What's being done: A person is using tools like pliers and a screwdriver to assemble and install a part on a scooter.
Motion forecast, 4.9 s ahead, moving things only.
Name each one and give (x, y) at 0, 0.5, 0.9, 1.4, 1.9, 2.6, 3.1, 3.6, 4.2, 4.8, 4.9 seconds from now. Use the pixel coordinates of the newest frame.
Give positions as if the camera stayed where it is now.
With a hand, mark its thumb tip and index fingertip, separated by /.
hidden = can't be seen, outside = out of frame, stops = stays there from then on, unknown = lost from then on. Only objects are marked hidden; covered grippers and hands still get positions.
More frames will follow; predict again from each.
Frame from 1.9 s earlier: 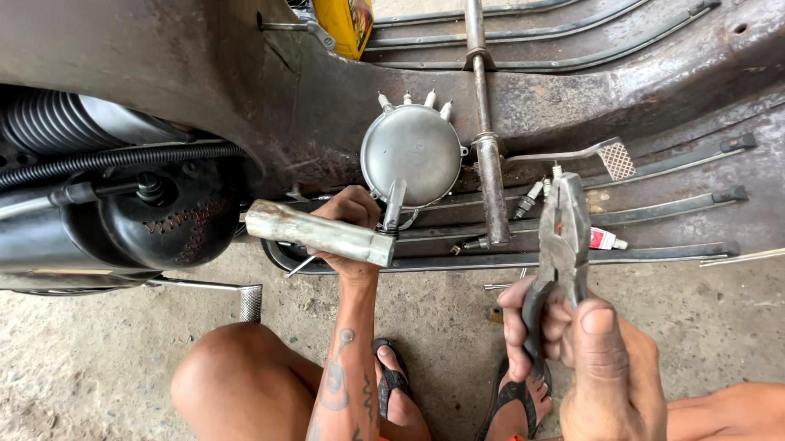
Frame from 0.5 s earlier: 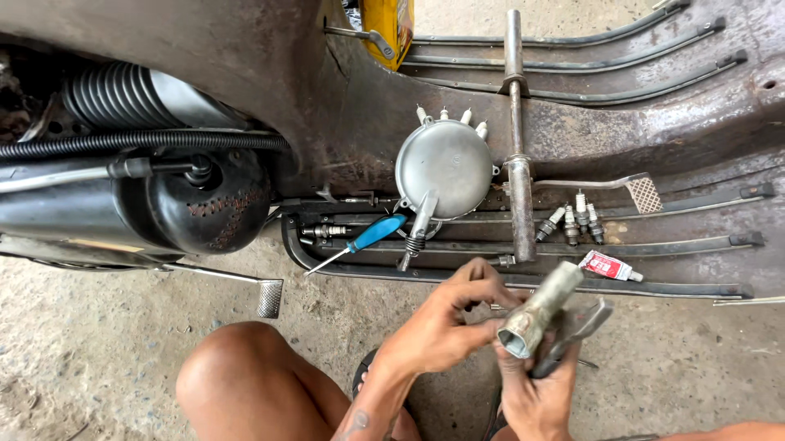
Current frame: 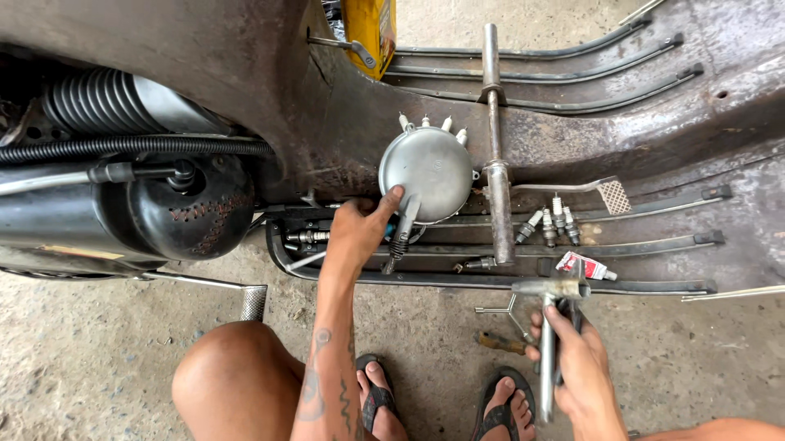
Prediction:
round silver clutch cover with spring lever: (426, 175) (417, 171) (390, 185) (391, 190) (396, 207) (386, 202) (338, 179) (369, 176) (402, 196) (364, 203) (348, 203)
black-handled pliers: (568, 321) (574, 246) (585, 221) (593, 299) (510, 304) (507, 321) hidden hidden (444, 273) stops
T-handle spark plug socket wrench: (549, 298) (547, 242) (544, 240) (545, 247) stops
left hand: (401, 186)/(385, 206) (430, 198)/(406, 192) (425, 235)/(414, 222) (437, 244)/(411, 216) (458, 260)/(445, 254) (445, 262)/(433, 254) (368, 254)/(351, 228) (362, 249)/(353, 212) (406, 270)/(381, 228) (337, 241)/(335, 215) (324, 239)/(310, 206)
right hand: (546, 310)/(542, 308) (545, 255)/(549, 265) (564, 236)/(579, 247) (571, 312)/(546, 309) (490, 329)/(467, 298) (499, 338)/(477, 325) (444, 288)/(475, 253) (430, 243)/(425, 305) (424, 264)/(426, 288) (419, 270)/(402, 293) (443, 290)/(428, 258)

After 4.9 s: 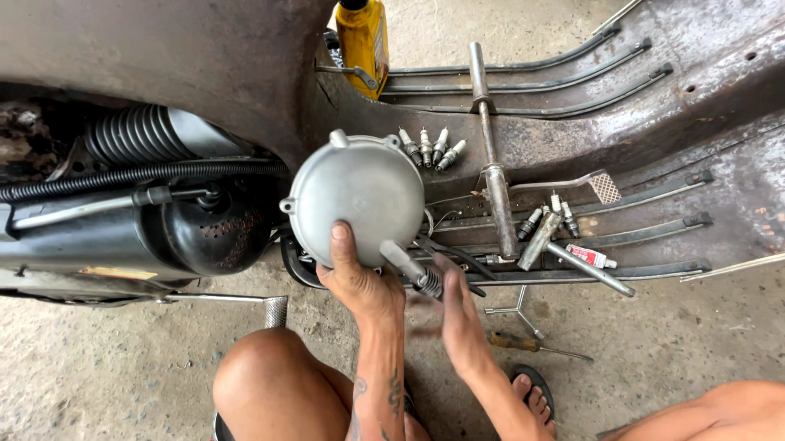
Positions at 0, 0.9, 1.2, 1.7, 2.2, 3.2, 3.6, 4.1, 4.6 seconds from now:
round silver clutch cover with spring lever: (357, 205) (361, 206) (353, 206) (358, 212) (360, 222) (354, 216) (355, 221) (413, 218) (418, 218)
left hand: (341, 232)/(323, 209) (333, 232)/(325, 207) (330, 245)/(320, 214) (324, 278)/(332, 208) (358, 261)/(371, 207) (324, 253)/(353, 200) (346, 254)/(350, 207) (356, 222)/(369, 199) (359, 225)/(369, 210)
right hand: (450, 278)/(433, 254) (444, 313)/(430, 339) (443, 317)/(418, 291) (460, 310)/(449, 335) (476, 284)/(468, 332) (469, 306)/(459, 283) (466, 299)/(460, 329) (445, 297)/(431, 337) (434, 347)/(441, 312)

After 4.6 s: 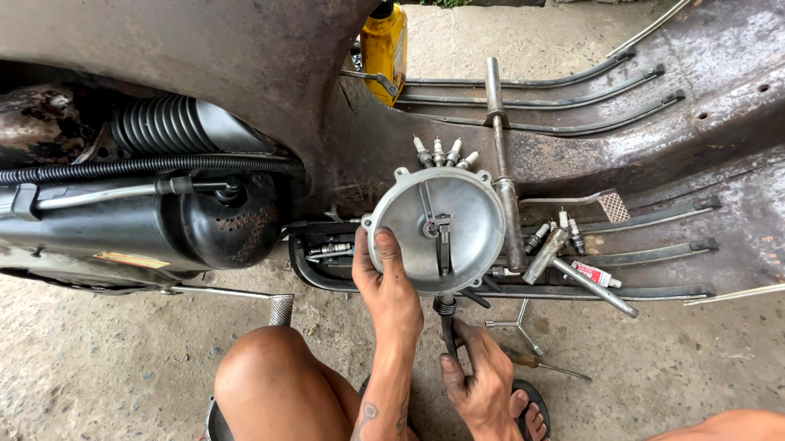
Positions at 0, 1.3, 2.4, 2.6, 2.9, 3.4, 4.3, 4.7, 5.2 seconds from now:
round silver clutch cover with spring lever: (437, 230) (412, 225) (412, 225) (410, 218) (406, 228) (428, 248) (414, 241) (409, 230) (397, 218)
left hand: (380, 234)/(389, 219) (351, 234)/(359, 213) (337, 232)/(393, 203) (359, 229)/(396, 212) (341, 224)/(387, 204) (366, 223)/(413, 214) (350, 226)/(374, 234) (345, 227)/(369, 219) (350, 233)/(368, 215)
right hand: (446, 360)/(453, 325) (478, 319)/(439, 310) (473, 331)/(478, 294) (462, 319)/(473, 284) (451, 353)/(443, 311) (429, 372)/(424, 351) (434, 343)/(427, 331) (442, 337)/(435, 320) (438, 328)/(430, 293)

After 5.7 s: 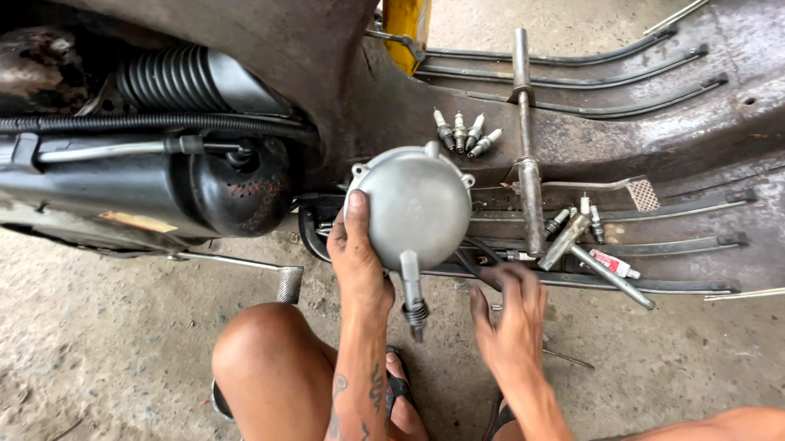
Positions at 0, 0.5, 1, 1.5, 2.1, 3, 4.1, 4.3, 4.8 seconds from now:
round silver clutch cover with spring lever: (411, 208) (396, 200) (390, 206) (397, 203) (414, 209) (420, 209) (389, 256) (447, 264) (442, 285)
left hand: (356, 199)/(372, 193) (335, 205)/(356, 192) (335, 201)/(352, 197) (339, 201)/(361, 198) (352, 201)/(376, 198) (358, 200)/(388, 197) (326, 276)/(361, 253) (392, 288)/(423, 266) (373, 292)/(411, 272)
right hand: (473, 293)/(486, 272) (483, 293)/(477, 282) (493, 321)/(497, 322) (484, 316)/(482, 312) (457, 324)/(444, 297) (421, 332)/(415, 304) (459, 377)/(435, 341) (492, 358)/(478, 339) (446, 366)/(455, 354)

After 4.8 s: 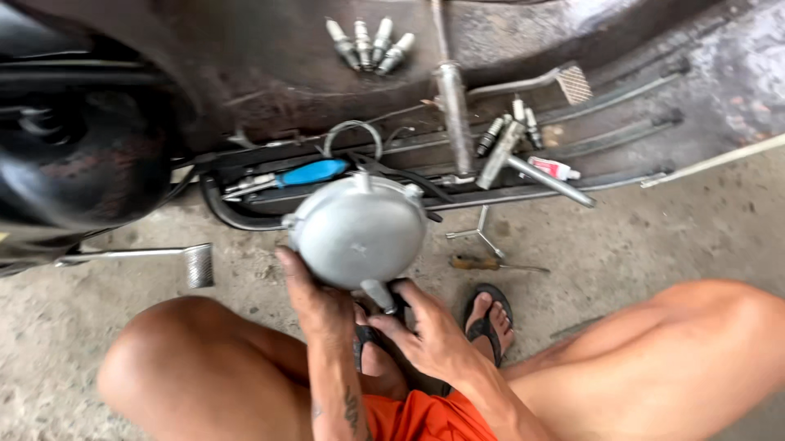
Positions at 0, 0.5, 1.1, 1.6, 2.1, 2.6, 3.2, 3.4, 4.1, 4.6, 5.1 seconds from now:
round silver clutch cover with spring lever: (358, 233) (418, 241) (355, 195) (356, 194) (351, 178) (355, 203) (426, 240) (424, 239) (401, 225) (382, 223) (359, 190)
black-handled pliers: (390, 175) (390, 175) (390, 175) (390, 175) (390, 175) (390, 175) (390, 175) (390, 175) (337, 165) (294, 157) (273, 163)
coiled steel cable: (353, 145) (353, 145) (353, 145) (353, 145) (353, 145) (353, 145) (353, 145) (353, 145) (358, 152) (323, 163) (285, 175)
left hand: (278, 256)/(327, 225) (376, 271)/(367, 253) (286, 189)/(312, 190) (293, 193)/(315, 207) (292, 176)/(299, 191) (293, 201)/(285, 179) (284, 186)/(255, 154) (370, 233)/(380, 162) (394, 186)/(380, 176) (296, 169)/(256, 164) (275, 171)/(257, 185)
right hand: (374, 316)/(385, 302) (505, 311)/(511, 304) (436, 231)/(436, 219) (421, 216)/(417, 196) (415, 205)/(411, 177) (415, 218)/(420, 197) (491, 244)/(489, 234) (499, 247)/(494, 232) (479, 231)/(471, 215) (458, 228)/(450, 212) (416, 219)/(421, 196)

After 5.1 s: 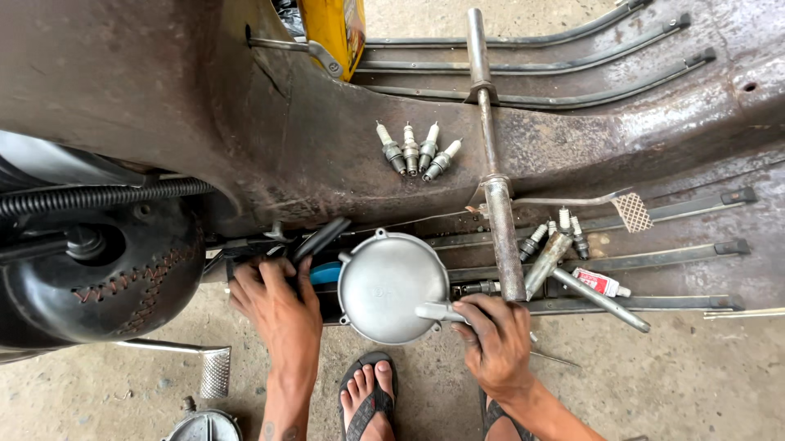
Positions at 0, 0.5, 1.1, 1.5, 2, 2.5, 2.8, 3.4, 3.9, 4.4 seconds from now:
round silver clutch cover with spring lever: (392, 288) (390, 283) (390, 285) (391, 288) (390, 287) (392, 288) (392, 287) (395, 288) (415, 286) (413, 282)
black-handled pliers: (304, 247) (296, 267) stops
T-handle spark plug socket wrench: (548, 266) (548, 266) (582, 265) (587, 270) (595, 278) stops
coiled steel cable: (315, 263) (273, 275) stops
spark plug: (482, 288) (506, 287) (530, 285) (544, 285) hidden hidden hidden (555, 264) stops
left hand: (306, 262)/(286, 276) (392, 341)/(375, 284) (374, 342)/(371, 274) (376, 336)/(367, 275) (380, 336)/(364, 275) (401, 335)/(363, 274) (406, 345)/(363, 274) (401, 354)/(391, 279) (421, 356)/(448, 275) (442, 353)/(436, 271)
right hand: (453, 328)/(461, 301) (452, 308)/(463, 278) (517, 308)/(524, 296) (561, 293)/(562, 276) (513, 300)/(475, 275) (474, 294)/(461, 288) (524, 283)/(527, 270) (514, 308)/(511, 301) (529, 300)/(528, 283) (529, 302)/(524, 281)

